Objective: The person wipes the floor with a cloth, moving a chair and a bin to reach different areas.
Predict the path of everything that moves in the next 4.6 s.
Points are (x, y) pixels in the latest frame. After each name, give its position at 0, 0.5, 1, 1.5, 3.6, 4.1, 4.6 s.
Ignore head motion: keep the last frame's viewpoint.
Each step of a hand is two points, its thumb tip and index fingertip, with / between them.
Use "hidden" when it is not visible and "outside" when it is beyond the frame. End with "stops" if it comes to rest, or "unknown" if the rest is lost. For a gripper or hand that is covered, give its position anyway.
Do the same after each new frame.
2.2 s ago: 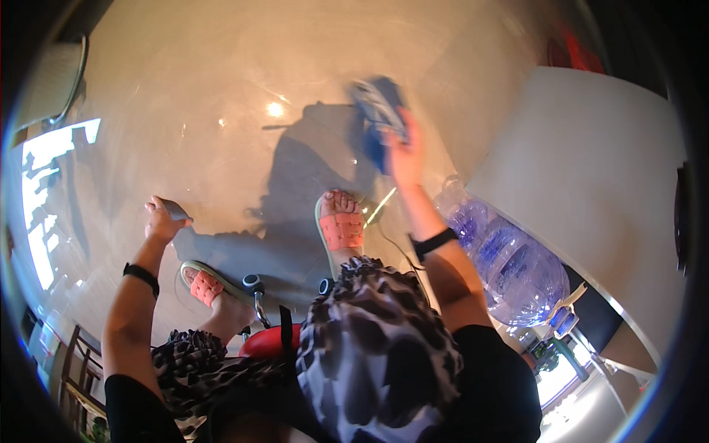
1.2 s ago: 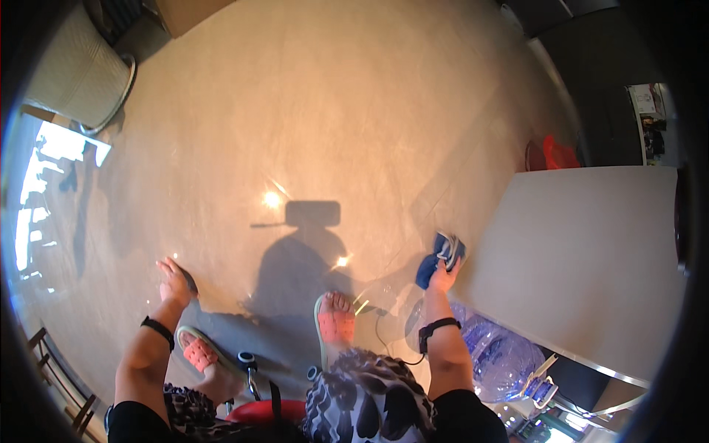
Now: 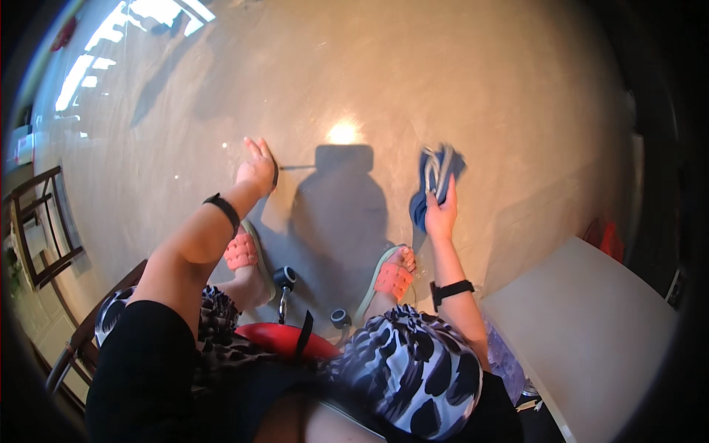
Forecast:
blue cleaning cloth: (436, 179) (361, 141) (393, 124) (403, 155) (390, 235) (362, 206) (342, 225)
left hand: (271, 193)/(256, 139) (272, 192)/(258, 142) (271, 173)/(268, 142) (273, 152)/(264, 120) (133, 202)/(148, 181) (89, 132)/(102, 131) (210, 166)/(205, 170)
right hand: (429, 193)/(449, 175) (370, 154)/(383, 130) (390, 143)/(390, 119) (415, 155)/(417, 127) (432, 235)/(404, 222) (380, 194)/(378, 189) (319, 235)/(351, 225)

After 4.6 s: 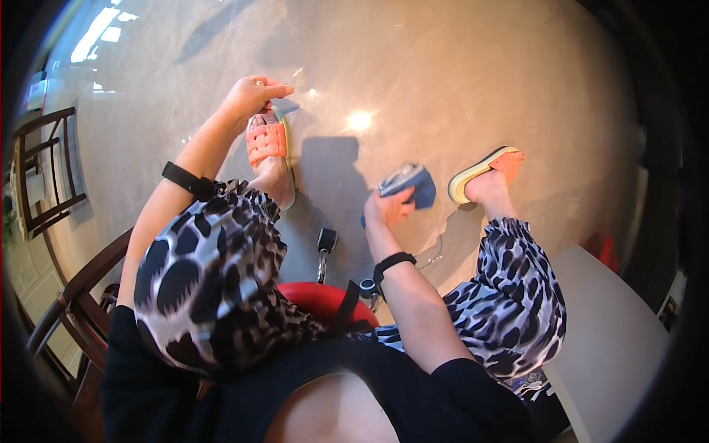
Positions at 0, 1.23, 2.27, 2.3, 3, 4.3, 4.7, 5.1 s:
blue cleaning cloth: (407, 187) (355, 70) (428, 42) (455, 47) outside (483, 132) (344, 147) (470, 129)
left hand: (290, 91)/(280, 95) (285, 93)/(283, 98) (266, 105)/(256, 109) (264, 105)/(253, 108) (259, 109)/(255, 109) (286, 165)/(287, 167) (300, 174)/(299, 174) (292, 164)/(291, 163)
right hand: (380, 193)/(416, 188) (368, 83)/(384, 57) (437, 54)/(447, 35) (464, 60)/(477, 43) outside (480, 137)/(491, 124) (356, 156)/(353, 134) (463, 131)/(468, 117)

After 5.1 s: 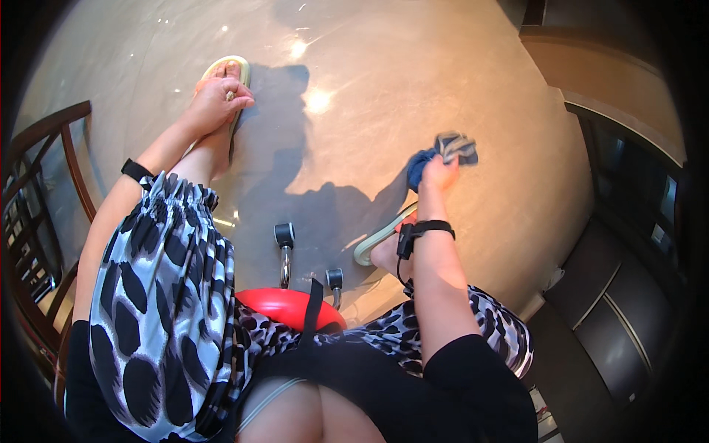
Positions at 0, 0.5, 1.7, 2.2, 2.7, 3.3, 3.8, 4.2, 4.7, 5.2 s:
blue cleaning cloth: (443, 156) (312, 74) (385, 67) (289, 120) (285, 197) (329, 123) (337, 85) (274, 191) (328, 84) (330, 97)
left hand: (250, 96)/(250, 94) (248, 77)/(249, 78) (263, 80)/(254, 81) (262, 71)/(254, 72) (257, 69)/(250, 72) (246, 64)/(240, 71) (266, 50)/(263, 56) (267, 62)/(263, 67) (255, 70)/(249, 67) (265, 78)/(256, 72)
right hand: (436, 153)/(449, 144) (330, 73)/(326, 57) (370, 109)/(384, 78) (307, 138)/(289, 131) (292, 217)/(287, 214) (349, 161)/(331, 154) (338, 120)/(318, 109) (265, 222)/(262, 219) (335, 118)/(315, 106) (341, 124)/(321, 111)

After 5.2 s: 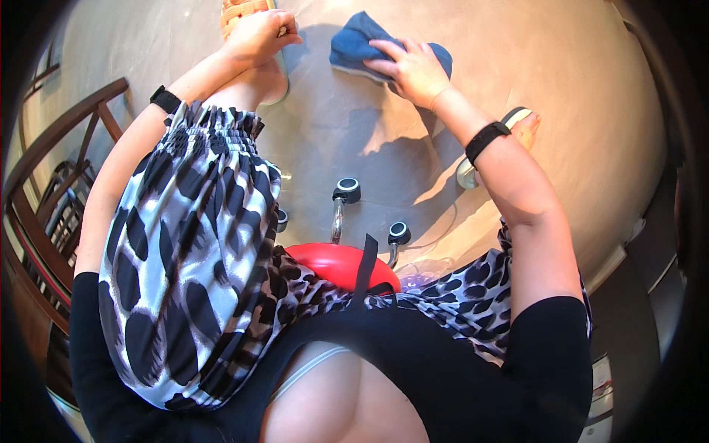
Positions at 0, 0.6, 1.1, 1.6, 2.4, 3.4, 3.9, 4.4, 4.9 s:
blue cleaning cloth: (373, 49) (409, 172) (382, 20) (476, 135) (453, 95) outside hidden hidden hidden
left hand: (296, 40)/(285, 36) (280, 10)/(268, 13) (276, 2)/(263, 7) (278, 9)/(264, 8) (308, 32)/(300, 29) (303, 13)/(290, 13) (299, 25)/(286, 26) (309, 42)/(296, 41) (314, 49)/(303, 50)
right hand: (392, 76)/(367, 64) (424, 188)/(421, 185) (403, 59)/(386, 26) (472, 134)/(488, 128) (445, 98)/(471, 92) outside unknown

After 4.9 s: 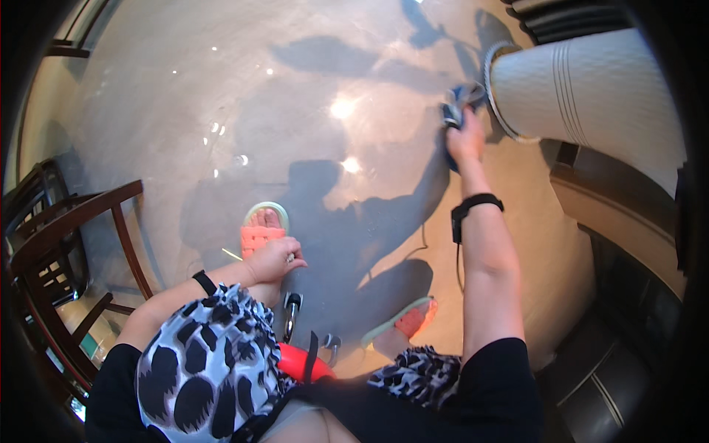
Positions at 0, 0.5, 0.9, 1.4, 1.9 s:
blue cleaning cloth: (461, 109) (450, 121) (430, 117) (404, 139) (423, 125)
left hand: (304, 267)/(296, 262) (279, 188)/(272, 187) (274, 197)/(269, 195) stops
right hand: (453, 130)/(458, 108) (447, 146)/(449, 123) (437, 143)/(435, 118) (421, 162)/(416, 133) (431, 149)/(428, 122)

